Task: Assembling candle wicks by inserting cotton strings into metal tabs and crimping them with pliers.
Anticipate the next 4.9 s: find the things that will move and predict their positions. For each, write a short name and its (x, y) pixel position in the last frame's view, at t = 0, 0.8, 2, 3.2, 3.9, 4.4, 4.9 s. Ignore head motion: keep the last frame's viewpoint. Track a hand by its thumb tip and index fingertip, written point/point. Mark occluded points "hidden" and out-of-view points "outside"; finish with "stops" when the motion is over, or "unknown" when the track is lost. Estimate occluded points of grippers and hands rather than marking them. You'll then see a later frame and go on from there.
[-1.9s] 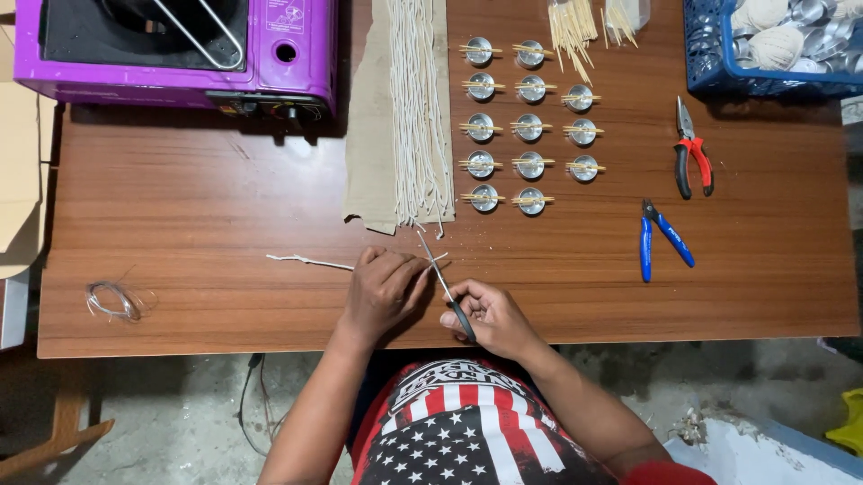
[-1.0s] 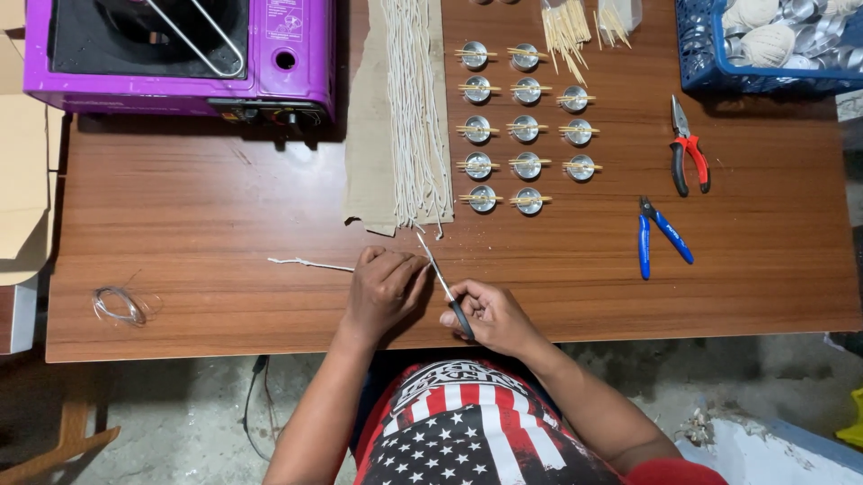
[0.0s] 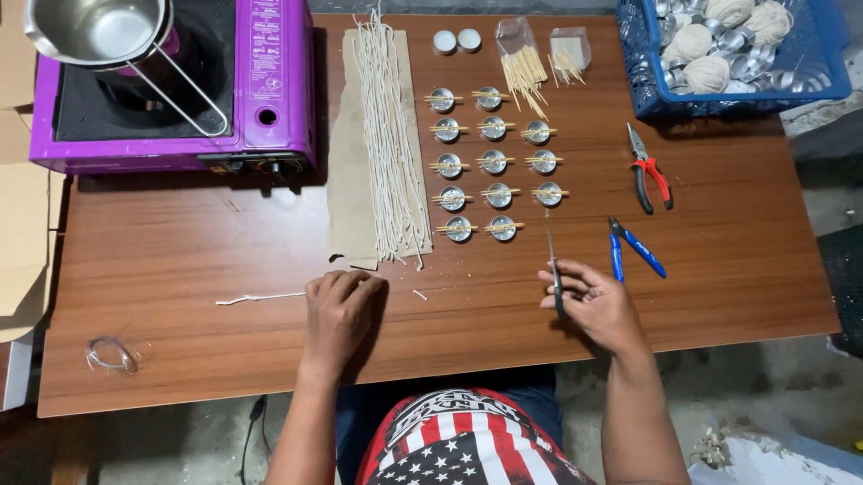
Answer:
black-handled scissors: (556, 279) (731, 204) (708, 210) stops
pair of wooden toothpicks: hidden hidden hidden (549, 85) (511, 186) (448, 222) (447, 225)
left hand: (376, 283)/(382, 287) (414, 295)/(410, 295) (404, 295)/(394, 299) (397, 289)/(390, 292) (404, 294)/(402, 289) (439, 226)/(435, 214) (440, 230)/(438, 222)
right hand: (547, 302)/(553, 261) (713, 225)/(735, 213) (599, 119)/(598, 122) (554, 91)/(553, 104) (516, 197)/(509, 195) (463, 230)/(456, 225) (458, 236)/(453, 227)

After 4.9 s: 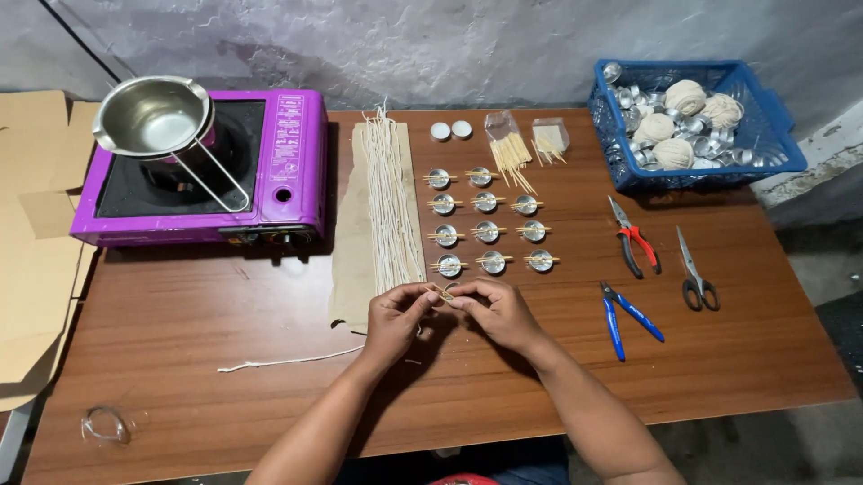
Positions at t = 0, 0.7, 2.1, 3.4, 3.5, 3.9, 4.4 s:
right hand: (454, 302)/(449, 293) (448, 310)/(441, 301) (548, 257)/(544, 254) (679, 217)/(680, 218) (683, 213)/(691, 211) (693, 214)/(697, 213) (707, 261)/(706, 255)

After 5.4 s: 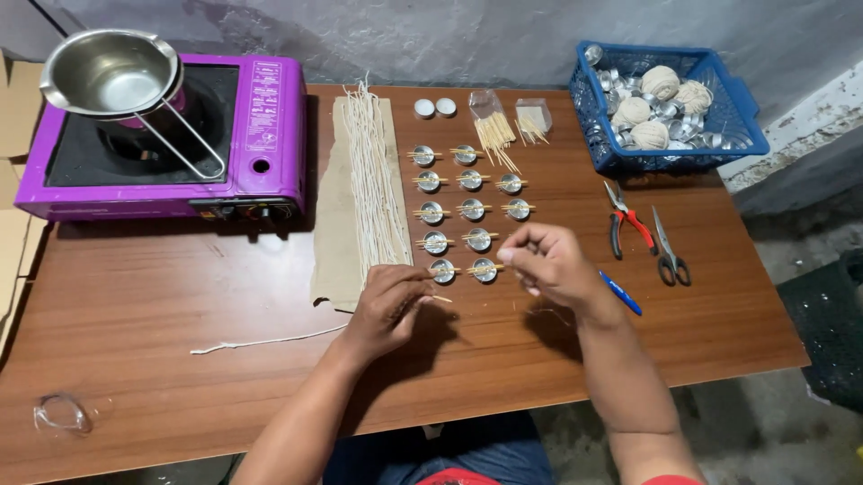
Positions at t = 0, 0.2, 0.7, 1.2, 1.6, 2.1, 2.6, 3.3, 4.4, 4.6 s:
pair of wooden toothpicks: (436, 298) (436, 301) (434, 295) (440, 297) (434, 277) (439, 285) (429, 274) (434, 283) (440, 298) (442, 301)
thin wire strand: (539, 309) (506, 321) (476, 325) (495, 333) (481, 320) (473, 317) (466, 313) (464, 319) (451, 308) (452, 308)
right hand: (505, 252)/(504, 250) (464, 273)/(465, 273) (460, 306)/(458, 298) (446, 296)/(443, 292) (460, 282)/(453, 274) (448, 282)/(446, 278) (448, 278)/(444, 290) (438, 293)/(441, 308) (445, 287)/(439, 287) (446, 289)/(442, 290)

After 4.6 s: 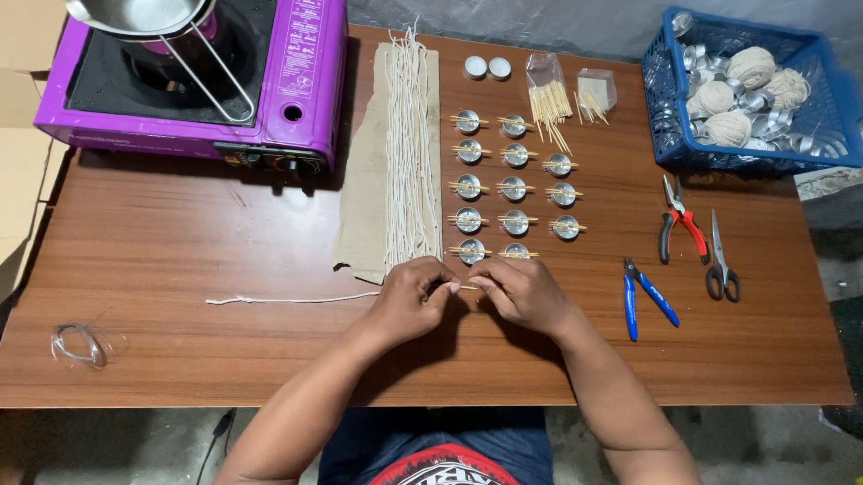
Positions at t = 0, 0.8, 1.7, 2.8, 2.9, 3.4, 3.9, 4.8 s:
pair of wooden toothpicks: (468, 287) (462, 274) (458, 269) (467, 274) (467, 281) (463, 286) (454, 274) (461, 277)
thin wire strand: (477, 296) (466, 287) (461, 284) (467, 286) (467, 290) (465, 294) (456, 284) (461, 286)
left hand: (457, 288)/(458, 287) (457, 278)/(460, 274) (459, 269)/(463, 267) (458, 272)/(463, 276) (457, 280)/(462, 283) (455, 289)/(456, 288) (450, 274)/(456, 272) (449, 276)/(454, 280)

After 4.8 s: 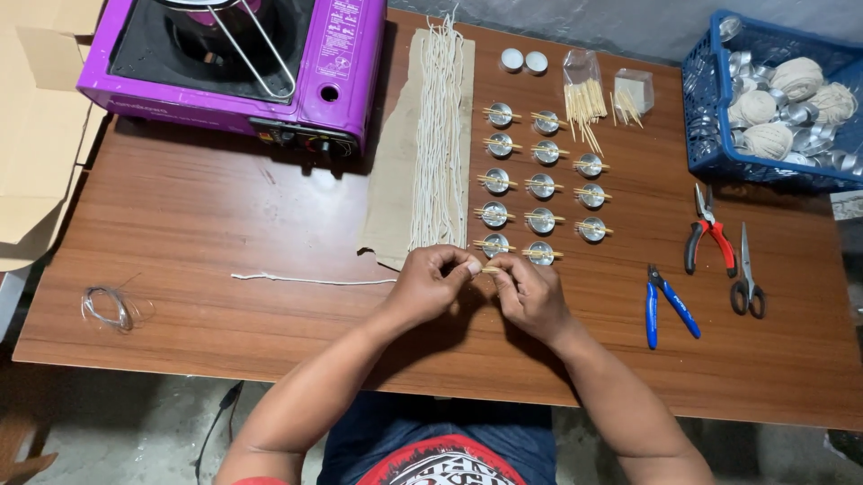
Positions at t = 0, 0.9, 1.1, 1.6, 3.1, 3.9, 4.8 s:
pair of wooden toothpicks: (487, 269) (483, 278) (481, 277) (479, 264) (477, 290) (480, 271) (481, 265)
left hand: (476, 268)/(480, 272) (471, 278)/(473, 282) (473, 277)/(478, 280) (466, 259)/(473, 260) (465, 282)/(468, 288) (467, 269)/(476, 271) (471, 262)/(482, 265)
right hand: (492, 269)/(486, 266) (487, 273)/(489, 269) (485, 275)/(486, 273) (483, 275)/(478, 271) (489, 278)/(496, 284) (487, 275)/(485, 273) (475, 277)/(479, 272)

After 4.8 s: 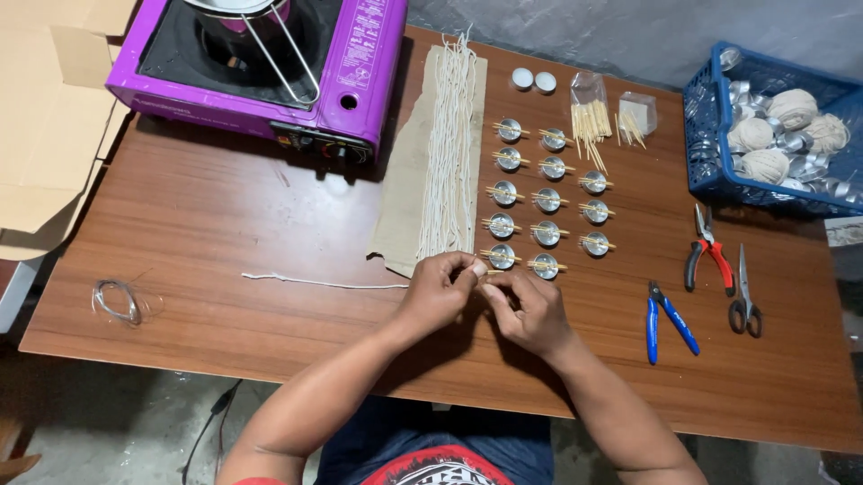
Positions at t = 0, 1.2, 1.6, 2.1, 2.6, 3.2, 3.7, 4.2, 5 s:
thin wire strand: (485, 283) (496, 285) (493, 286) (495, 286) (491, 288) (503, 288) (505, 289) (505, 290) (497, 288)
left hand: (480, 270)/(490, 273) (487, 281)/(484, 277) (483, 284)/(480, 277) (489, 279)/(490, 268) (484, 283)/(491, 269) (486, 272)/(488, 265) (488, 273)/(491, 270) (491, 284)/(496, 284) (493, 288)/(489, 283)
right hand: (483, 285)/(487, 280) (502, 276)/(499, 277) (502, 278)/(499, 279) (502, 275)/(501, 277) (496, 280)/(492, 280) (512, 268)/(508, 273) (511, 270)/(505, 262) (505, 279)/(505, 264) (504, 284)/(497, 278)

